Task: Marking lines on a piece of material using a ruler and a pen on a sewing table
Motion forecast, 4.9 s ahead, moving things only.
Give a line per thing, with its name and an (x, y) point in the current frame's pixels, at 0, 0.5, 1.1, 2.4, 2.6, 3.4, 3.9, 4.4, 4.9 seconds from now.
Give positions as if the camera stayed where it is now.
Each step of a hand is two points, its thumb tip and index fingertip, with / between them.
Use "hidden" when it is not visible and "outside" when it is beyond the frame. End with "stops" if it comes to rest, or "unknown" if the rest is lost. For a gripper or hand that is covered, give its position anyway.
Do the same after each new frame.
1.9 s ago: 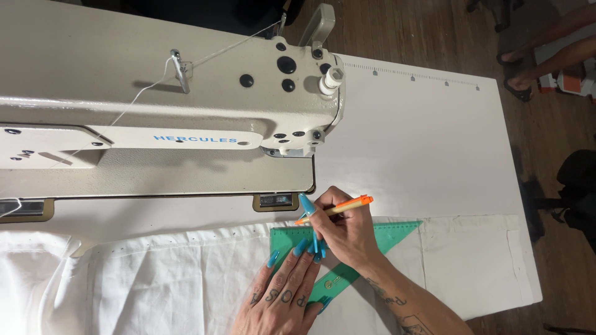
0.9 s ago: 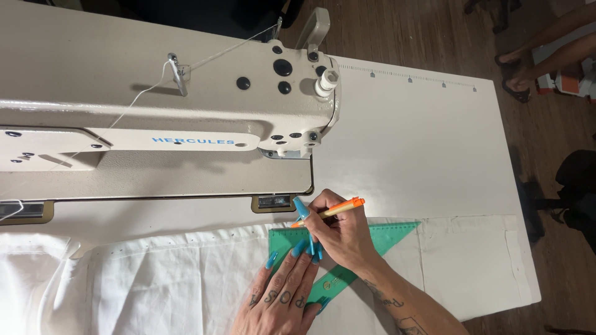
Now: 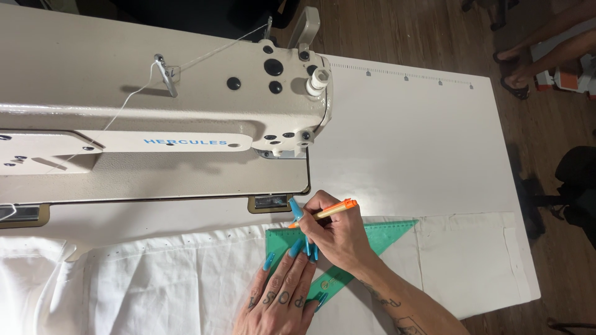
orange and tan pen: (323, 214) (322, 214) (322, 213) (346, 215) (344, 217) (350, 212) (362, 217) (360, 217) (372, 212)
right hand: (302, 214)/(310, 224) (301, 214)/(308, 224) (302, 214)/(309, 223) (321, 215)/(327, 226) (321, 212)/(327, 225) (326, 209)/(331, 221) (339, 214)/(343, 223) (339, 215)/(343, 224) (350, 212)/(351, 221)

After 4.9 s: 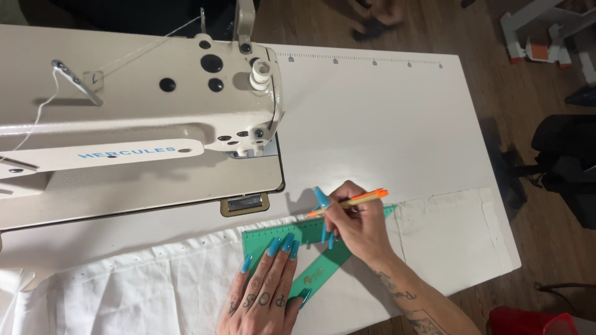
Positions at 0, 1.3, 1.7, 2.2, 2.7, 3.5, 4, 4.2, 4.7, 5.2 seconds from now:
orange and tan pen: (346, 203) (353, 209) (380, 206) (372, 209) (371, 209) (409, 210) (391, 210) (389, 209) (387, 210) (413, 209)
right hand: (324, 205)/(327, 214) (331, 207)/(335, 216) (355, 204)/(358, 214) (351, 207)/(354, 217) (350, 208)/(351, 215) (384, 203)/(387, 215) (372, 205)/(371, 214) (370, 205)/(371, 215) (369, 205)/(370, 215) (393, 202)/(392, 212)

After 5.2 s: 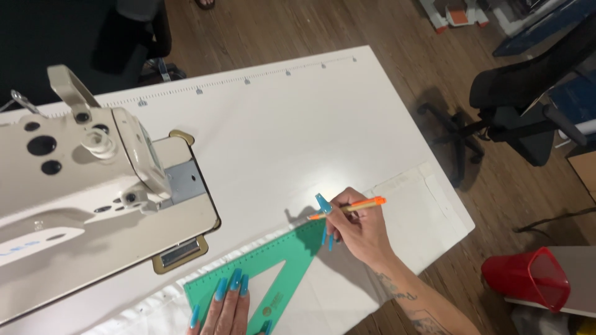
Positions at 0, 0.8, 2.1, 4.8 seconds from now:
orange and tan pen: (346, 208) (337, 209) (353, 197) (366, 221)
left hand: (260, 327)/(244, 291) (249, 305)/(243, 287) (255, 313)/(242, 287) unknown
right hand: (325, 207)/(328, 216) (317, 209)/(321, 218) (339, 198)/(335, 203) (352, 212)/(353, 215)

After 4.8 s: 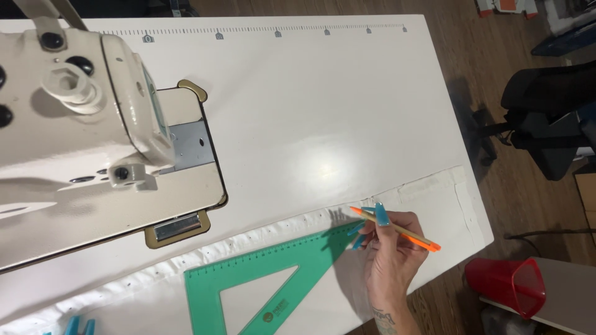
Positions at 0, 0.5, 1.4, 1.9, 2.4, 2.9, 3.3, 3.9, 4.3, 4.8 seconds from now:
orange and tan pen: (395, 228) (388, 260) (388, 269) (370, 252) (490, 277) (448, 217) (443, 205) (439, 194) (447, 199) (444, 194)
green triangular ruler: (259, 293) (259, 293) outside outside outside (315, 265) (306, 249) (307, 248) (310, 251) (300, 253)
white fabric garment: (149, 312) outside outside (106, 309) stops
right hand: (381, 216)/(380, 219) (367, 267)/(376, 238) (358, 277)/(362, 249) (347, 264)/(350, 229) (550, 295)/(473, 242) (412, 213)/(422, 195) (400, 203)/(418, 183) (395, 191)/(418, 175) (405, 191)/(428, 177) (397, 190)/(420, 177)

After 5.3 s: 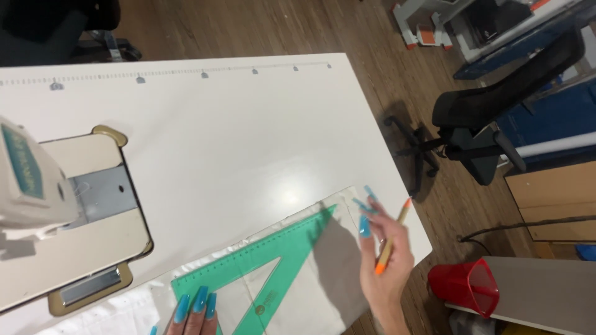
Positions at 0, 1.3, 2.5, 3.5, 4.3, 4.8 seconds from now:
orange and tan pen: (393, 236) (336, 247) (343, 245) (345, 242) (352, 243) (348, 246)
left hand: (215, 316)/(213, 298) outside/(217, 309) outside/(215, 312) outside/(217, 308) outside/(215, 314) outside/(212, 314)
right hand: (364, 228)/(367, 216) (307, 254)/(317, 213) (317, 252)/(326, 215) (318, 252)/(330, 214) (318, 252)/(339, 213) (319, 251)/(339, 214)

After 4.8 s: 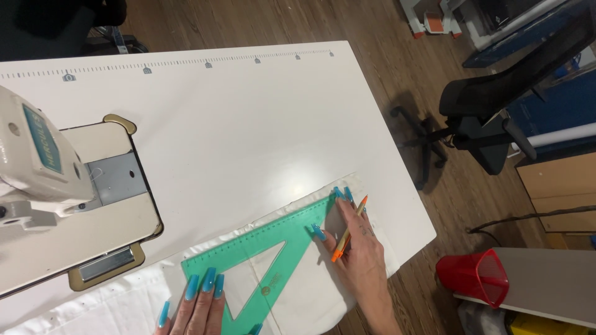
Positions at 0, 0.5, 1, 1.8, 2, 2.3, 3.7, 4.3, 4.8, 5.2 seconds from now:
left hand: (235, 323)/(219, 296) (247, 334)/(219, 293) (248, 334)/(219, 295) outside/(218, 296) outside/(217, 297) outside/(217, 297) (253, 334)/(222, 292) stops

